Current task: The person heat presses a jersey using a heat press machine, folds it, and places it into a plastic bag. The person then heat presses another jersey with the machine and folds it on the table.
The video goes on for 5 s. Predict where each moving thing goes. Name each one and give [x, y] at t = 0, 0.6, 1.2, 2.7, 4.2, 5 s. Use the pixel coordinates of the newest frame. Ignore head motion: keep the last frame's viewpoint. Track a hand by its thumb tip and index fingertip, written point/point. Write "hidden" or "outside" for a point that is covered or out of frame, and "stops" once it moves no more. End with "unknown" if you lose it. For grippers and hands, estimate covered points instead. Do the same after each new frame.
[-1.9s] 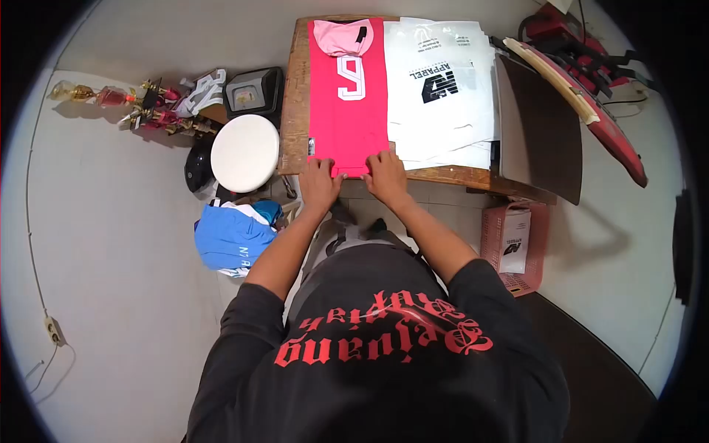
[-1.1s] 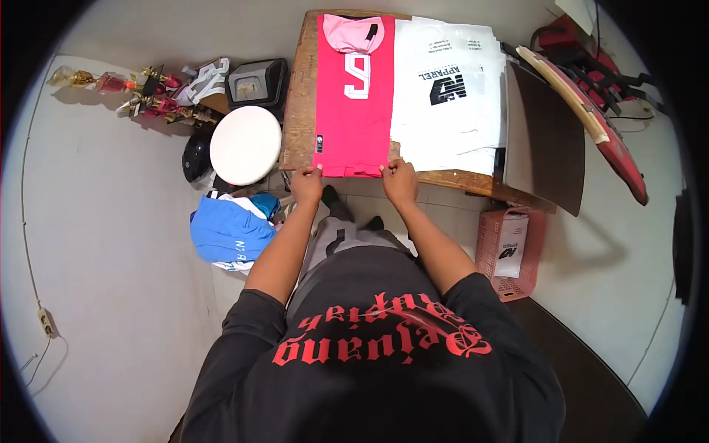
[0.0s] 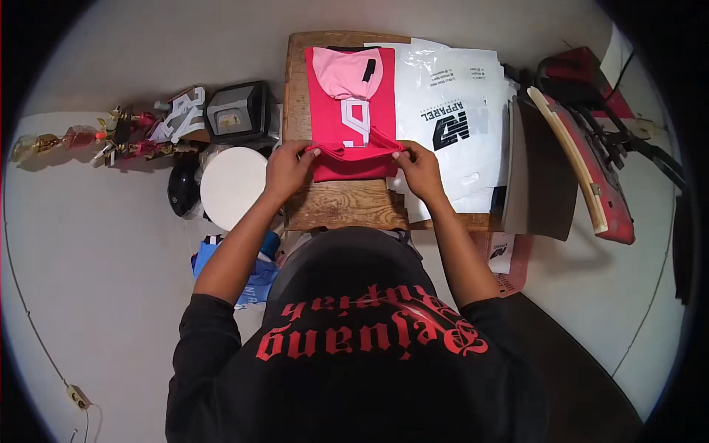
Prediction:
pink jersey: [352, 114] [354, 101] [353, 103] [352, 131] [351, 128] [353, 118]
left hand: [317, 151]/[311, 145] [320, 97]/[309, 98] [330, 149]/[327, 134] [315, 109]/[312, 103] [331, 150]/[331, 123] [322, 120]/[301, 101]
right hand: [393, 154]/[393, 146] [385, 99]/[395, 102] [383, 149]/[383, 133] [386, 111]/[390, 109] [373, 153]/[375, 129] [384, 128]/[402, 108]

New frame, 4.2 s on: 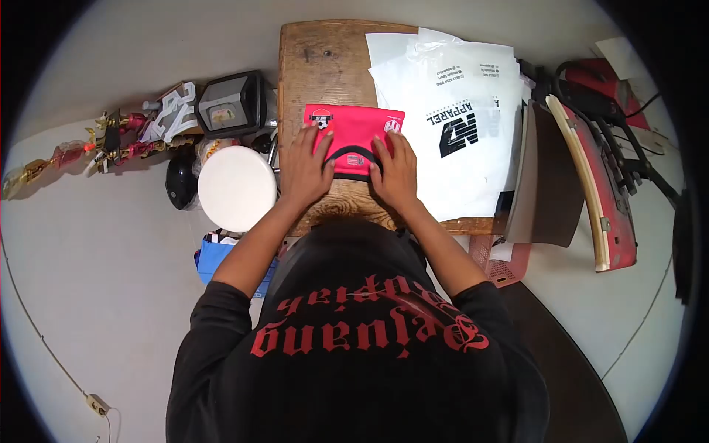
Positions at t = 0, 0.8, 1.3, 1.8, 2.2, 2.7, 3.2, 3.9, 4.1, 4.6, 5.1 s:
pink jersey: [352, 140] [354, 126] [352, 145] [356, 193] [352, 214] [352, 214] [352, 214] [351, 207] [351, 209] [359, 263] [376, 315]
white plastic bag with logo: [456, 127] [456, 127] [456, 127] [456, 127] [453, 129] [355, 100] [356, 99] [352, 94] stops
left hand: [331, 161]/[330, 133] [321, 126]/[296, 105] [312, 153]/[304, 153] [318, 200]/[306, 187] [300, 207]/[290, 188] [327, 165]/[327, 158] [334, 134]/[330, 139] [322, 195]/[310, 190] [330, 199]/[320, 198] [328, 236]/[310, 224] [366, 283]/[349, 261]
right hand: [375, 163]/[378, 138] [388, 133]/[408, 111] [384, 160]/[396, 154] [427, 193]/[442, 179] [444, 181]/[453, 175] [357, 181]/[362, 160] [399, 154]/[405, 150] [389, 192]/[405, 185] [383, 197]/[393, 197] [395, 239]/[408, 223] [369, 287]/[371, 278]

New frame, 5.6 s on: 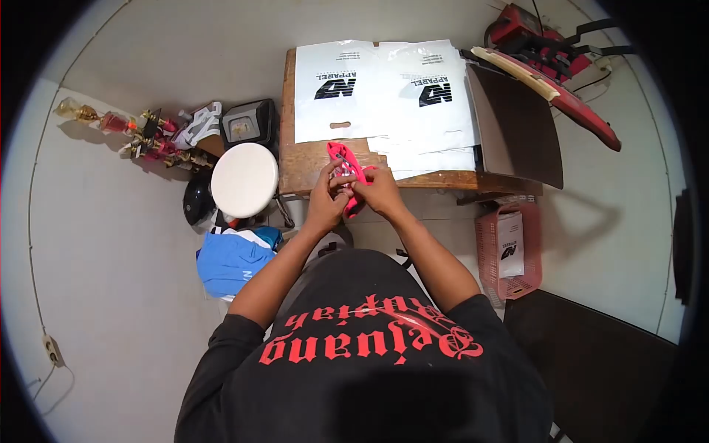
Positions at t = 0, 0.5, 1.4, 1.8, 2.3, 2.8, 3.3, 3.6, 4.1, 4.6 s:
pink jersey: [349, 173] [365, 130] [343, 113] [350, 114] [357, 100] [358, 129] [364, 121] [382, 121] hidden hidden
left hand: [346, 194]/[339, 161] [333, 140]/[335, 126] [341, 120]/[341, 122] [340, 106]/[339, 110] [348, 102]/[346, 100] [351, 126]/[348, 121] [357, 122]/[355, 118] [355, 119]/[354, 115] [352, 107]/[350, 105] [346, 109]/[344, 107]
right hand: [353, 184]/[355, 182] [378, 158]/[381, 153] [364, 146]/[366, 140] [367, 148]/[371, 142] [351, 126]/[359, 114] [375, 136]/[373, 127] [357, 146]/[360, 128] [342, 124]/[342, 122] [341, 116]/[341, 113] [340, 122]/[339, 119]

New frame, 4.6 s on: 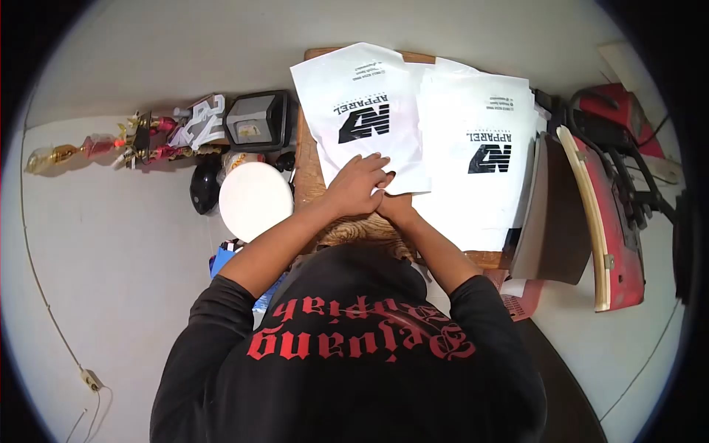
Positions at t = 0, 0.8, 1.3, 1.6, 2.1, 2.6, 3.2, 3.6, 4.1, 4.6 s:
white plastic bag with logo: [361, 119] [359, 120] [359, 119] [359, 121] [362, 202] [351, 182] [365, 181] [371, 169] [376, 159] [375, 163]
left hand: [379, 190]/[377, 186] [372, 189]/[392, 174] [358, 204]/[367, 173] [319, 175]/[303, 168] [272, 179]/[257, 150] [177, 134]/[174, 83] [338, 212]/[336, 186] [351, 171]/[350, 146] [369, 116]/[366, 96] [375, 115]/[365, 88]
right hand: [369, 184]/[369, 175] [356, 167]/[356, 157] [373, 193]/[371, 180] [420, 169]/[433, 160] [459, 193]/[461, 203] [545, 188]/[532, 183] [401, 216]/[410, 196] [394, 169]/[397, 146] [385, 115]/[393, 93] [387, 113]/[401, 89]

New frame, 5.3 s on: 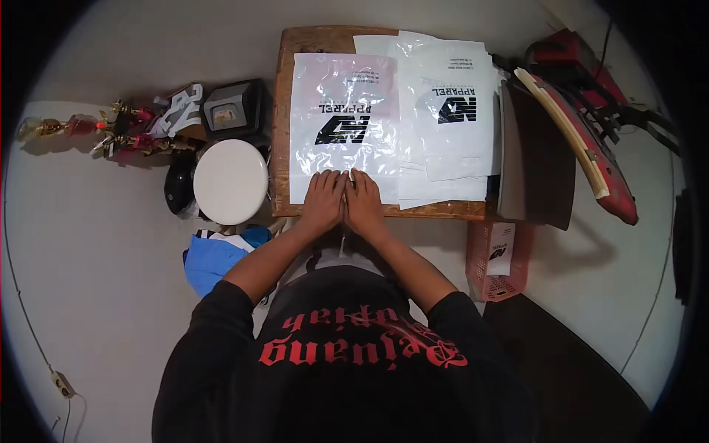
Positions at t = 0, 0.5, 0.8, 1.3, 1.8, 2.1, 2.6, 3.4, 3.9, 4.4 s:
white plastic bag with logo: [345, 126] [342, 123] [343, 143] [352, 147] [351, 153] [357, 167] [372, 181] [395, 215] [460, 274] [488, 287]
left hand: [343, 196]/[346, 171] [342, 196]/[342, 176] [315, 196]/[312, 181] [356, 206]/[354, 186] [350, 230]/[361, 214] [366, 244]/[368, 235] [348, 133]/[348, 114] [368, 184]/[365, 179] [475, 256]/[471, 251] [523, 260]/[525, 250]
right hand: [345, 197]/[348, 174] [352, 196]/[350, 178] [376, 197]/[377, 180] [365, 199]/[364, 183] [377, 231]/[370, 226] [381, 220]/[375, 226] [406, 221]/[403, 231] [458, 258]/[458, 257] [497, 323]/[496, 321] [510, 336]/[509, 336]

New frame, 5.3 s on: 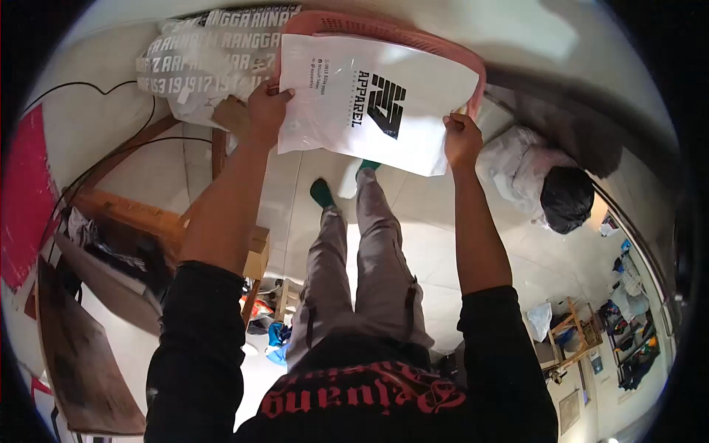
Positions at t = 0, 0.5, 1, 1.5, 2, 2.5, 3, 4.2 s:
white plastic bag with logo: [374, 104] [372, 77] [372, 77] hidden hidden hidden hidden hidden
light blue jersey: [277, 352] [277, 352] [277, 352] [277, 352] [277, 352] [277, 352] [293, 351] [255, 375]
left hand: [295, 91]/[286, 82] [320, 104]/[308, 85] [251, 177]/[239, 146] [193, 424]/[181, 414] [231, 433]/[226, 431] [273, 418]/[271, 415] [300, 373]/[302, 370] [292, 363]/[296, 356]
right hand: [444, 117]/[450, 116] [406, 101]/[412, 89] [318, 112]/[320, 91] [173, 419]/[163, 402] outside/[204, 436] [248, 428]/[247, 421] [274, 371]/[272, 364] [250, 432]/[249, 429]

